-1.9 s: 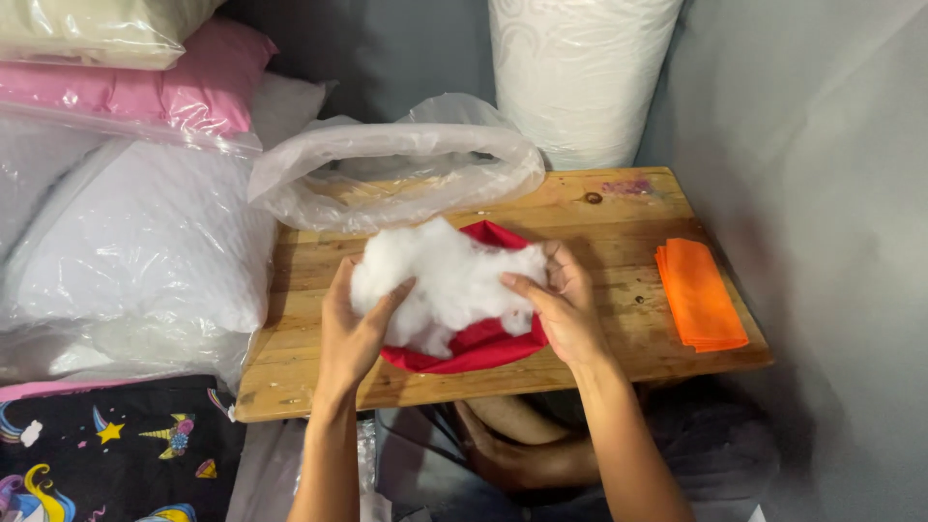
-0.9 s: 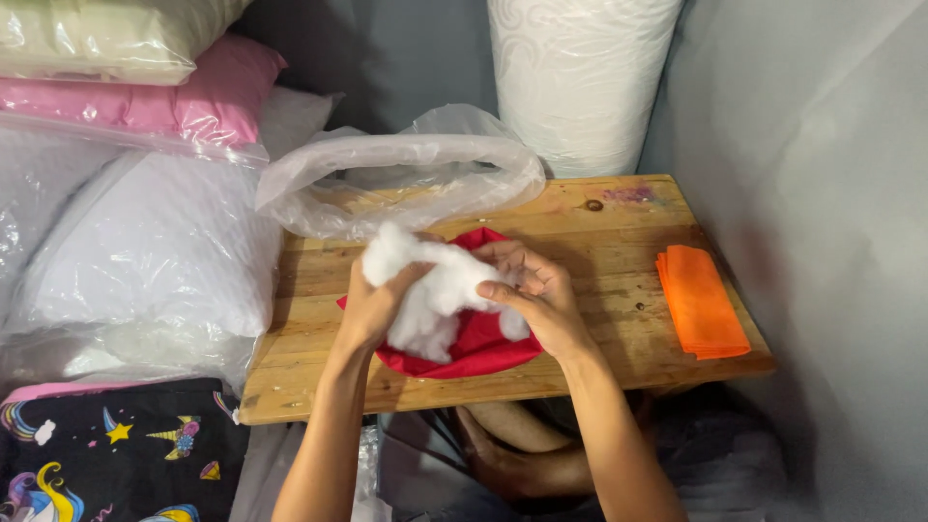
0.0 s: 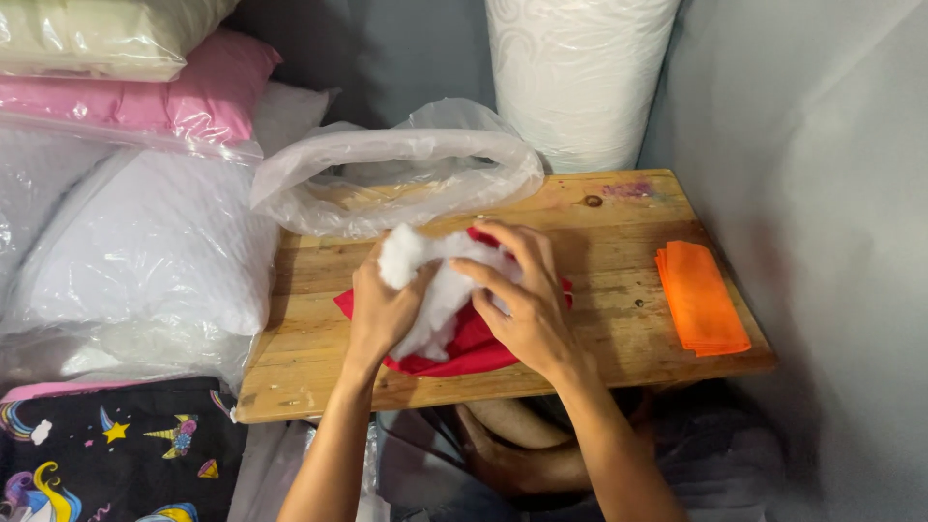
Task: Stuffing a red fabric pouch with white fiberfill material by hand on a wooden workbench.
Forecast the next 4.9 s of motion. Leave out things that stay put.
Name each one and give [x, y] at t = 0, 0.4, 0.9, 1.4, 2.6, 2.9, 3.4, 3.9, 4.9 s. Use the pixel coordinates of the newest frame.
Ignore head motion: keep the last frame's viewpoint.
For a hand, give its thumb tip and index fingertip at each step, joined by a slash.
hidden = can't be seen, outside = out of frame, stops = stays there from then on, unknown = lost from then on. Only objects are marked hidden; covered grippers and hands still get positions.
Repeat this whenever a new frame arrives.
white fiberfill clump: [432, 278] [429, 276] [423, 281] [375, 281] [352, 308] [346, 317] [349, 316] [425, 336] [391, 281]
left hand: [438, 267]/[417, 242] [421, 262]/[403, 241] [418, 267]/[402, 248] [400, 261]/[376, 255] [339, 249]/[340, 254] [336, 255]/[337, 266] [347, 253]/[345, 270] [443, 290]/[432, 308] [357, 222]/[369, 233]
right hand: [473, 279]/[457, 258] [502, 260]/[491, 254] [485, 286]/[482, 272] [548, 244]/[565, 229] [541, 252]/[556, 240] [465, 306]/[478, 295] [473, 329]/[469, 307] [459, 299]/[452, 259] [465, 296]/[463, 266]

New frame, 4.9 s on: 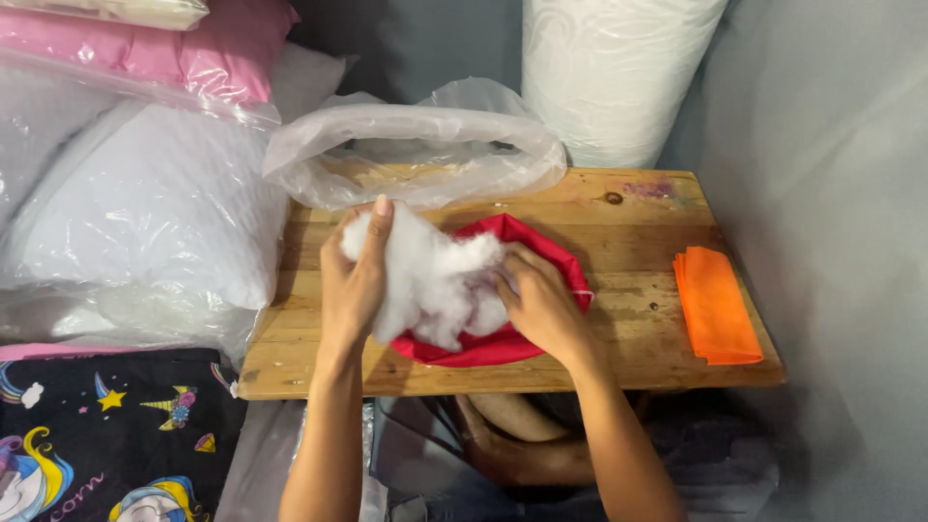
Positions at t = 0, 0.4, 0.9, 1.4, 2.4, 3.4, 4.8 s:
white fiberfill clump: [415, 267] [444, 269] [439, 265] [371, 266] [419, 265] [466, 276] [469, 276]
left hand: [388, 203]/[396, 215] [482, 257]/[454, 234] [447, 240]/[422, 223] [386, 231]/[356, 220] [439, 235]/[417, 224] [487, 254]/[466, 241] [489, 252]/[464, 239]
right hand: [487, 288]/[486, 256] [480, 272]/[486, 256] [564, 234]/[575, 222] [499, 274]/[506, 251] [469, 325]/[490, 231] [477, 309]/[476, 299] [486, 302]/[486, 304]

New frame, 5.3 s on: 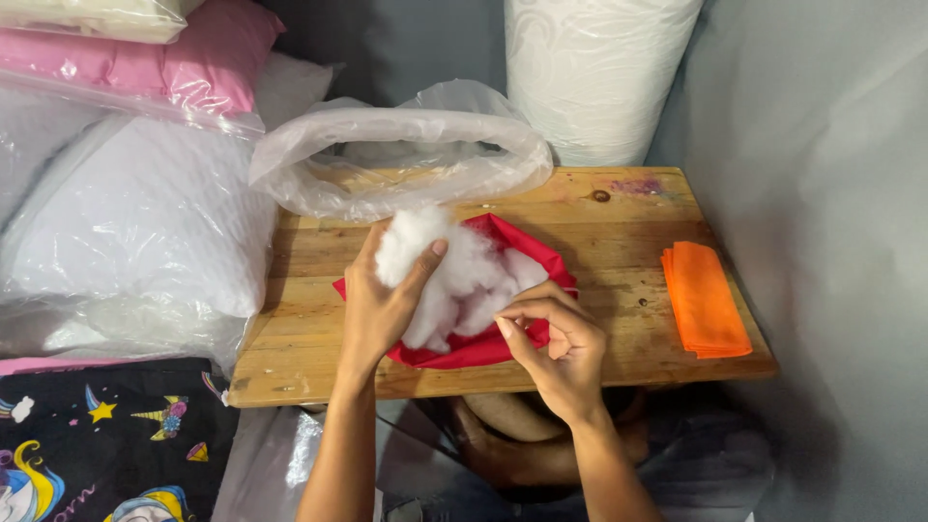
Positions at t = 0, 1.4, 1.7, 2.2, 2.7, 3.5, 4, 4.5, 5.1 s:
white fiberfill clump: [432, 267] [457, 263] [458, 269] [356, 266] [458, 283] [361, 267] [358, 269] [365, 267] [402, 274]
left hand: [451, 242]/[422, 228] [464, 230]/[454, 223] [469, 250]/[451, 231] [353, 211]/[346, 213] [480, 301]/[471, 227] [365, 223]/[361, 223] [363, 229]/[359, 222] [371, 231]/[368, 221] [418, 241]/[417, 227]
right hand: [499, 319]/[498, 313] [530, 286]/[563, 216] [497, 268]/[500, 239] [573, 234]/[580, 213] [512, 267]/[518, 250] [492, 292]/[490, 255] [487, 321]/[473, 275] [482, 326]/[474, 298] [484, 319]/[481, 316]

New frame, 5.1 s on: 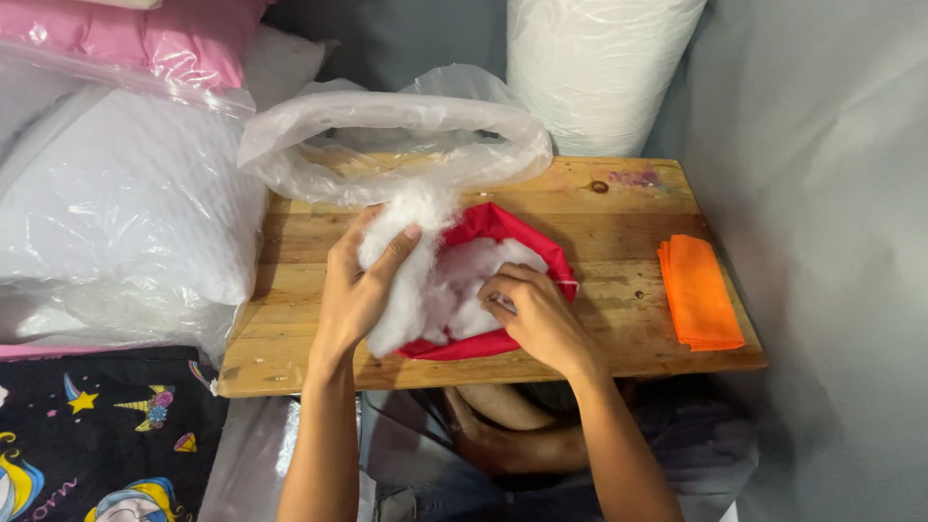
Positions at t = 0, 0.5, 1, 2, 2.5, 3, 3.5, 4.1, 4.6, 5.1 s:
white fiberfill clump: [403, 264] [456, 285] [406, 293] [441, 280] [398, 251] [362, 256] [299, 259] [381, 265] [441, 291] [430, 292]
left hand: [420, 230]/[419, 215] [478, 278]/[474, 247] [455, 266]/[450, 241] [461, 260]/[462, 260] [388, 212]/[395, 211] [341, 215]/[346, 222] [285, 218]/[259, 228] [390, 219]/[394, 228] [470, 279]/[458, 272] [453, 273]/[446, 258]
right hand: [484, 310]/[480, 307] [483, 274]/[495, 214] [543, 238]/[559, 211] [487, 270]/[494, 251] [536, 245]/[543, 232] [502, 260]/[507, 247] [505, 262]/[489, 249] [483, 295]/[477, 301] [478, 273]/[485, 232] [508, 260]/[517, 247]

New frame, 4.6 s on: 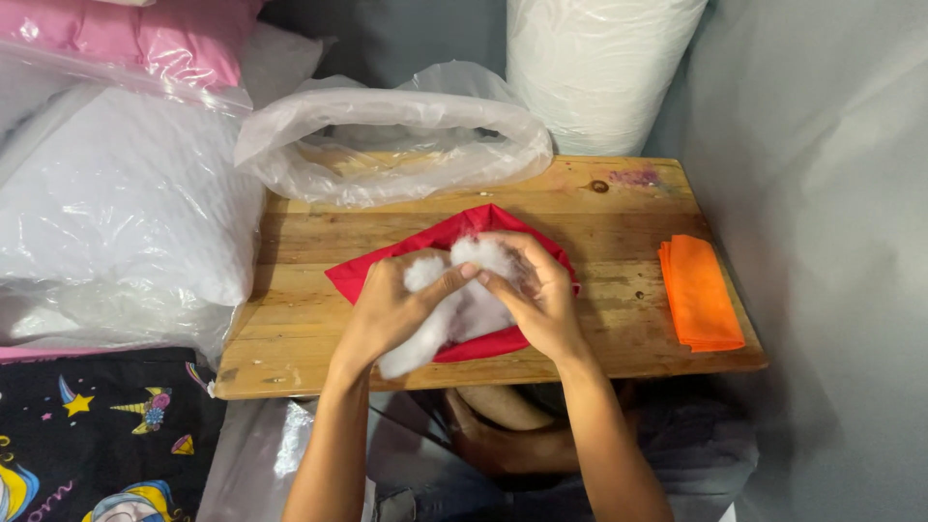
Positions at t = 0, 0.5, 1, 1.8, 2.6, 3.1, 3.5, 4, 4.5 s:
white fiberfill clump: [442, 294] [431, 295] [434, 284] [432, 305] [371, 298] [378, 286] [397, 268] [408, 266] [447, 267]
left hand: [472, 282]/[460, 274] [454, 275]/[447, 260] [449, 264]/[437, 252] [448, 276]/[447, 261] [379, 291]/[370, 271] [407, 245]/[386, 238] [397, 223]/[395, 199] [392, 218]/[409, 201] [417, 216]/[451, 198]
right hand: [480, 276]/[487, 234] [509, 262]/[518, 249] [532, 254]/[545, 243] [504, 290]/[465, 299] [476, 275]/[452, 277] [483, 267]/[474, 258] [480, 283]/[470, 260] [472, 283]/[462, 291] [451, 315]/[470, 249]

